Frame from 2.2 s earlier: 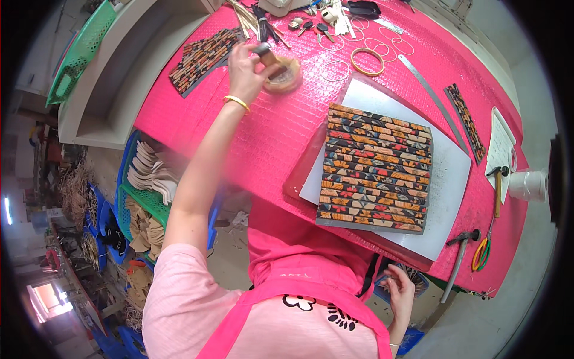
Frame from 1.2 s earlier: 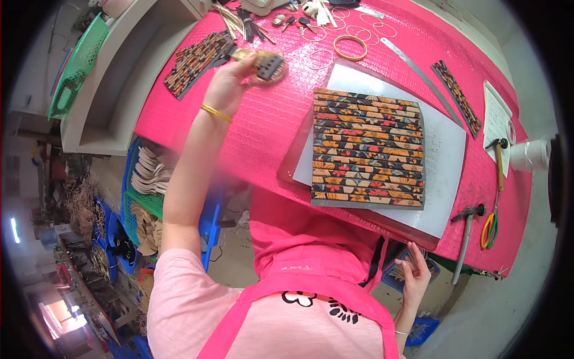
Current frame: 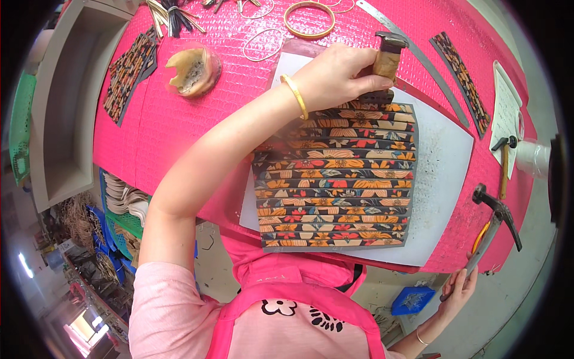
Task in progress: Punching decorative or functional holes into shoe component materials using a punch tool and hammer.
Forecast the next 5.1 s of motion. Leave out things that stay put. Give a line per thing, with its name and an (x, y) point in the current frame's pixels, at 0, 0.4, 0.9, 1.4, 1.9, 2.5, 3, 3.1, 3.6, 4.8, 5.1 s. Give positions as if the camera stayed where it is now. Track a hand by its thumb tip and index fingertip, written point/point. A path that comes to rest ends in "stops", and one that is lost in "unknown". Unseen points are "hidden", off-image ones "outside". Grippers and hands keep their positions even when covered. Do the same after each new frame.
metal multi-hole punch with taped handle: (387, 65) (392, 75) (394, 81) (398, 87) (389, 76) (395, 85) (399, 93) (398, 98) (393, 88) (400, 104) (383, 65)
claw hammer with gray handle: (488, 235) (498, 220) hidden (462, 161) (446, 163) (448, 162) (497, 163) (511, 163) (447, 170) (463, 179) (447, 174)
left hand: (385, 85)/(382, 71) (384, 94)/(384, 77) (387, 99)/(378, 84) (390, 102)/(375, 89) (387, 97)/(380, 82) (389, 107)/(377, 90) (390, 111)/(376, 96) (390, 112)/(375, 97) (394, 111)/(387, 94) (391, 120)/(383, 105) (392, 93)/(382, 81)
right hand: (466, 268)/(472, 254) (477, 257)/(483, 235) unknown

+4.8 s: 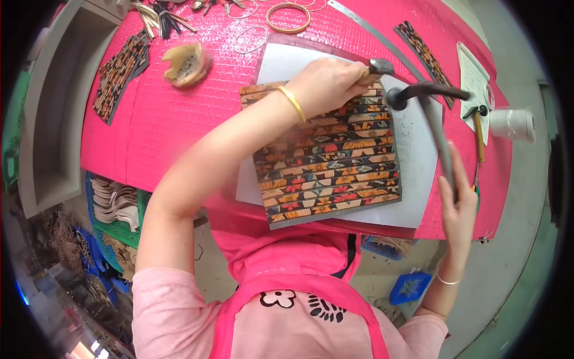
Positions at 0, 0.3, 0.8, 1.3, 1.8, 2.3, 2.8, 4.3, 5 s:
metal multi-hole punch with taped handle: (370, 76) (353, 44) (366, 74) (369, 77) (350, 55) (366, 81) (377, 93) (377, 98) (365, 89)
claw hammer with gray handle: (437, 132) (423, 135) (426, 133) (458, 118) (423, 141) (426, 141) (466, 122) hidden (424, 147)
left hand: (365, 90)/(357, 79) (363, 65)/(353, 58) (365, 91)/(354, 78) (368, 101)/(356, 87) (358, 75)/(353, 67) (364, 100)/(353, 89) (369, 107)/(357, 95) (371, 117)/(354, 107) (365, 107)/(358, 93)
right hand: (450, 182)/(456, 146) (434, 181)/(440, 148) (438, 184)/(445, 156) (476, 179)/(480, 139) (432, 189)/(438, 159) (437, 188)/(444, 162) (517, 180)/(506, 181) unknown

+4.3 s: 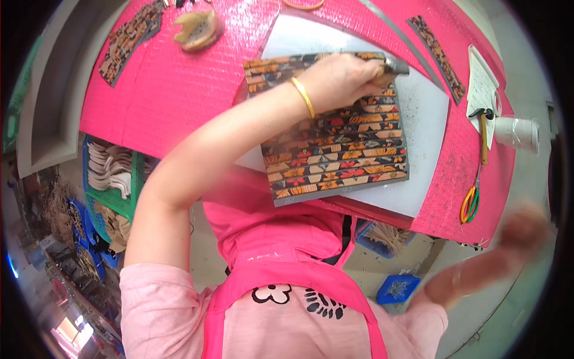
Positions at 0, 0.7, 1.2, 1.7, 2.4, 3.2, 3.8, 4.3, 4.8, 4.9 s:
metal multi-hole punch with taped handle: (385, 75) (373, 66) (380, 76) (387, 80) (372, 70) (390, 88) (367, 63) (383, 93) (392, 99) (390, 100)
claw hammer with gray handle: hidden (429, 133) (432, 136) (432, 138) (432, 142) (430, 148) (429, 153) (428, 151) (471, 146) (481, 146)
left hand: (378, 94)/(361, 81) (373, 82)/(366, 69) (375, 93)/(361, 80) (379, 97)/(363, 85) (377, 91)/(365, 80) (381, 104)/(364, 95) (378, 90)/(369, 80) (380, 110)/(372, 96) (383, 117)/(369, 106) (385, 118)/(371, 106)

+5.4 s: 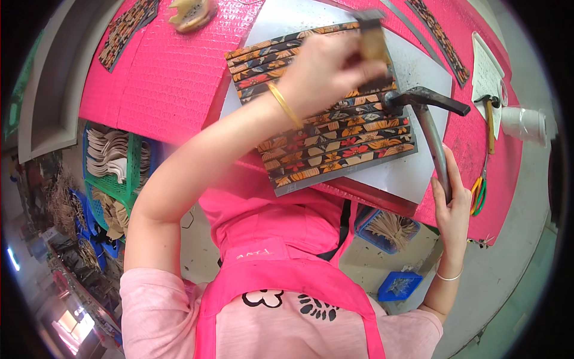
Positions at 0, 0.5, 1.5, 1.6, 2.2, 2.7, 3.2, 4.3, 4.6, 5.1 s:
metal multi-hole punch with taped handle: (373, 47) (379, 70) (371, 64) (370, 68) (382, 80) (391, 85) (371, 69) (398, 98) (399, 107) (381, 94)
claw hammer with gray handle: (432, 139) (433, 137) (439, 141) (440, 140) (442, 138) (490, 146) (440, 145) (459, 153) (465, 155) (443, 153)
left hand: (379, 72)/(370, 55) (379, 90)/(365, 77) (379, 86)/(369, 71) (379, 89)/(367, 76) (380, 101)/(366, 86) (385, 105)/(368, 93) (383, 94)/(373, 83) (386, 117)/(371, 108) (389, 120)/(377, 109) (384, 114)/(373, 101)
right hand: (438, 186)/(445, 149) (441, 184)/(452, 149) (442, 184)/(455, 152) (443, 184)/(456, 153) (446, 185)/(457, 155) (500, 208)/(519, 175) (444, 192)/(454, 161) unknown

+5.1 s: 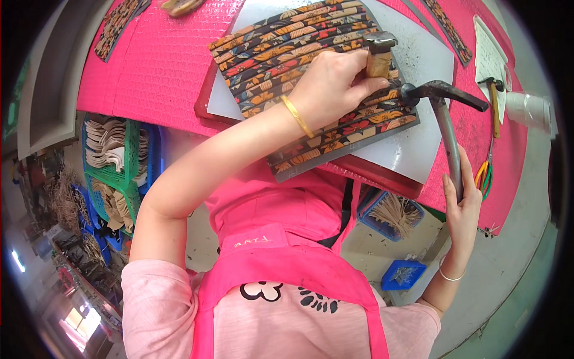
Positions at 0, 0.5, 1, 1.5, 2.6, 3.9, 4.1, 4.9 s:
metal multi-hole punch with taped handle: (378, 64) (389, 73) (398, 82) (382, 72) (402, 89) (399, 96) (404, 100) (386, 93)
claw hammer with gray handle: (448, 130) (466, 132) (492, 150) (444, 138) hidden (537, 247) (523, 226) (451, 158)
left hand: (382, 84)/(371, 72) (387, 95)/(369, 82) (391, 102)/(378, 90) (388, 92)/(371, 81) (395, 107)/(378, 97) (393, 117)/(376, 105) (394, 119)/(378, 110) (390, 116)/(377, 103)
right hand: (450, 176)/(461, 146) (472, 184)/(481, 160) (489, 208)/(502, 179) (449, 178)/(459, 149) unknown

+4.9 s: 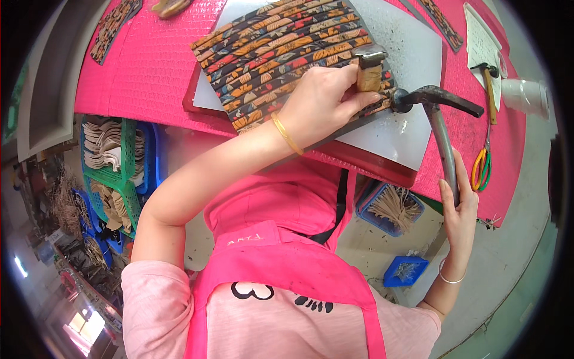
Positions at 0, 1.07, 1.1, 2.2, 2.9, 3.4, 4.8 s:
metal multi-hole punch with taped handle: (369, 76) (393, 101) (391, 100) (157, 134) (138, 112) (139, 116) (138, 136)
claw hammer with gray handle: (442, 139) (479, 179) (481, 178) (463, 115) stops
large sheet of floral strips: (299, 79) (299, 79) (299, 79) (303, 87) (372, 73) (363, 69) outside
narrow bundle of floral strips: (443, 23) (443, 23) (443, 23) (443, 23) (427, 10) (396, 8) hidden
left hand: (374, 98)/(360, 87) (382, 115)/(368, 107) (382, 115)/(367, 106) (149, 137)/(157, 129) (133, 111)/(142, 106) (132, 116)/(142, 109) (130, 137)/(139, 133)
right hand: (445, 182)/(455, 149) (483, 216)/(496, 185) (479, 214)/(494, 182) (318, 21)/outside (433, 14)/(441, 13) (407, 28)/(415, 13) unknown

